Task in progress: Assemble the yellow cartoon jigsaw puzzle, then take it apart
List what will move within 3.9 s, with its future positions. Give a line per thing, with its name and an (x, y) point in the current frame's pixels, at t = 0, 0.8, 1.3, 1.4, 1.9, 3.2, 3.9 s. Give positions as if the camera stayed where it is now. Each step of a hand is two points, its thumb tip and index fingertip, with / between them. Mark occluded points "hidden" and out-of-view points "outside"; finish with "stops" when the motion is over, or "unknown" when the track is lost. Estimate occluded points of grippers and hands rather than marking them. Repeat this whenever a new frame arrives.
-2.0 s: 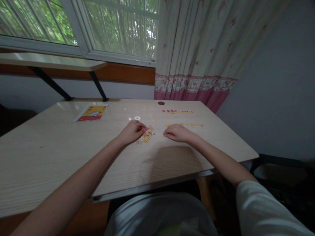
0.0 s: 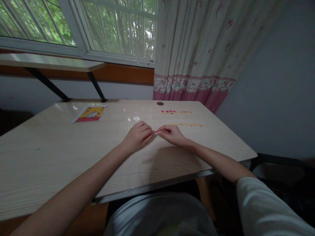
red puzzle piece: (157, 132) (165, 118) (164, 121) stops
left hand: (154, 135)/(154, 136) (143, 128)/(144, 128) (146, 129)/(149, 128) (146, 129)/(149, 129) (146, 127)/(146, 128) (150, 126)/(151, 127) (151, 127)/(151, 127)
right hand: (158, 133)/(157, 133) (169, 120)/(167, 120) (167, 120)/(167, 121) (167, 121)/(167, 122) (166, 123)/(166, 124) (156, 129)/(155, 130) (158, 127)/(157, 128)

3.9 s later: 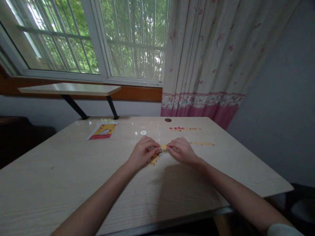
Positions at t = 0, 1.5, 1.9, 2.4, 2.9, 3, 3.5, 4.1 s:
yellow puzzle piece: (164, 147) (162, 152) (162, 152) (178, 132) (173, 134) stops
left hand: (160, 148)/(160, 148) (162, 150)/(160, 151) (162, 149)/(163, 150) (150, 141)/(151, 142) (146, 142)/(147, 143) (146, 142)/(148, 143) (147, 144)/(149, 146) (151, 148)/(153, 149)
right hand: (168, 148)/(167, 148) (166, 152)/(164, 151) (167, 151)/(166, 150) (181, 132)/(180, 132) (175, 133)/(174, 133) (175, 133)/(174, 133) (169, 144)/(166, 143) (164, 150)/(162, 151)

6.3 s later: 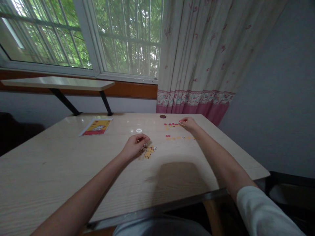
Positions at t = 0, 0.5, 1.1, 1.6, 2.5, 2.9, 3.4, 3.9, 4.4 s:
white and black puzzle piece: (155, 148) (155, 148) (155, 148) (156, 150) (156, 148) (155, 143) (157, 143) (170, 128) (172, 141)
left hand: (149, 139)/(149, 141) (149, 140)/(149, 142) (149, 139)/(149, 142) (148, 144)/(148, 147) (152, 148)/(153, 150) (151, 142)/(150, 145) (152, 142)/(151, 144) (149, 146)/(150, 145) (149, 147)/(149, 147)
right hand: (180, 123)/(180, 122) (180, 123)/(179, 123) (175, 124)/(174, 124) (156, 151)/(155, 149) (158, 149)/(157, 148) (158, 143)/(157, 142) (160, 141)/(159, 141) (172, 130)/(172, 130) (175, 140)/(175, 141)

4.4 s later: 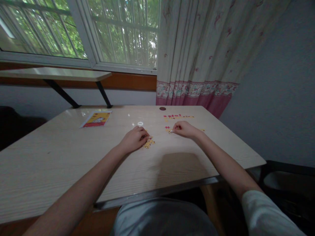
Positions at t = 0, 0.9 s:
left hand: (148, 138)/(149, 137) (152, 131)/(152, 133)
right hand: (174, 131)/(174, 132) (161, 135)/(159, 132)

